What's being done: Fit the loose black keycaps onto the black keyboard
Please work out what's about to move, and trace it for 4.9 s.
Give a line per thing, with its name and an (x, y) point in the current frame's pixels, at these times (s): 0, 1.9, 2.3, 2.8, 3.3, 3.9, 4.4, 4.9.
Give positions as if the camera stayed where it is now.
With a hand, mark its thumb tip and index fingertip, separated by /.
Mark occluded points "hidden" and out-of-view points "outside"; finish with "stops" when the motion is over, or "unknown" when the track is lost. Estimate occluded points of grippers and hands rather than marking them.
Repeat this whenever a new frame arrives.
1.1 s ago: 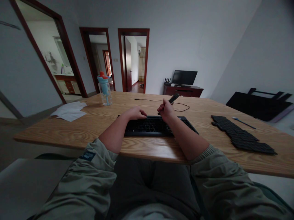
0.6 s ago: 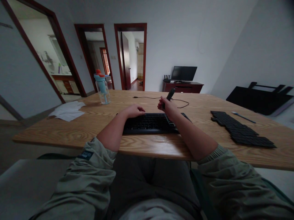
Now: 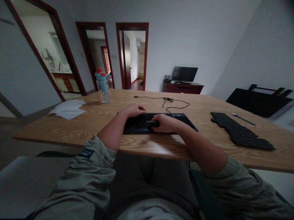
black keycap puller tool: (154, 124) (157, 113) (154, 118) (154, 117) (193, 109) (212, 122) (221, 116) (216, 123)
right hand: (154, 129)/(151, 128) (157, 120)/(152, 116) (159, 123)/(155, 121) (158, 121)/(155, 120) (194, 116)/(193, 115) (217, 127)/(214, 125) (220, 122)/(216, 121) (219, 128)/(217, 127)

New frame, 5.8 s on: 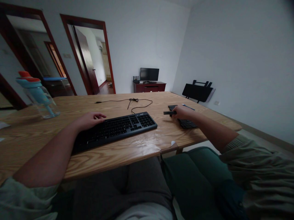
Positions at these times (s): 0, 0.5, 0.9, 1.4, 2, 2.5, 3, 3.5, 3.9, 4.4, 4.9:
black keycap puller tool: (170, 113) (171, 112) (171, 113) (169, 114) (171, 106) (170, 112) (170, 110) (170, 109) stops

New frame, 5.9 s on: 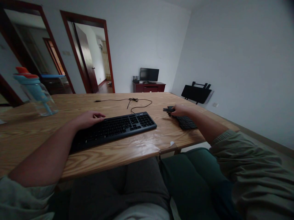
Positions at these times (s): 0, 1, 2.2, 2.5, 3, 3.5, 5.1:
black keycap puller tool: (169, 110) (169, 109) (169, 109) (169, 108) (168, 109) (165, 108) (162, 109)
right hand: (171, 115)/(171, 115) (170, 115)/(170, 114) (170, 114)/(170, 113) (170, 113)/(172, 113) (170, 114)/(171, 113) (167, 113)/(167, 112) (164, 115)/(164, 114)

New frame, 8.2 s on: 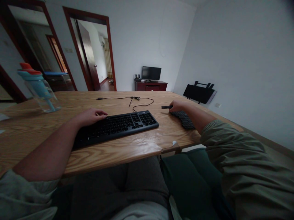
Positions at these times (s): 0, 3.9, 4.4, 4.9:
black keycap puller tool: (167, 107) (169, 105) (126, 91) (117, 106)
left hand: (107, 117)/(107, 116) (107, 118)/(108, 116) (98, 115)/(100, 114) (89, 114)/(87, 122)
right hand: (169, 114)/(168, 110) (168, 107)/(169, 107) (123, 99)/(126, 102) (107, 109)/(111, 113)

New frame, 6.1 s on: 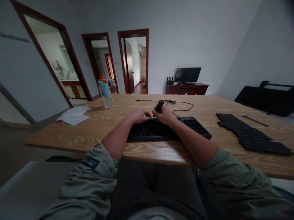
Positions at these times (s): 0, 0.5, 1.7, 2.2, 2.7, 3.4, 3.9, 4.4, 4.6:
black keycap puller tool: (159, 107) (161, 105) (150, 103) (147, 104) (168, 99) (147, 122) (200, 117) (222, 126) (225, 123)
left hand: (150, 119)/(152, 119) (146, 120)/(150, 121) (146, 122)/(150, 117) (146, 120)/(148, 119) (144, 120)/(149, 119) (142, 116)/(145, 115) (144, 116)/(146, 115) stops
right hand: (153, 111)/(156, 114) (154, 109)/(154, 109) (146, 104)/(146, 110) (144, 106)/(144, 110) (158, 99)/(158, 104) (151, 126)/(147, 124) (198, 124)/(199, 124) (219, 133)/(219, 131) (223, 131)/(221, 129)

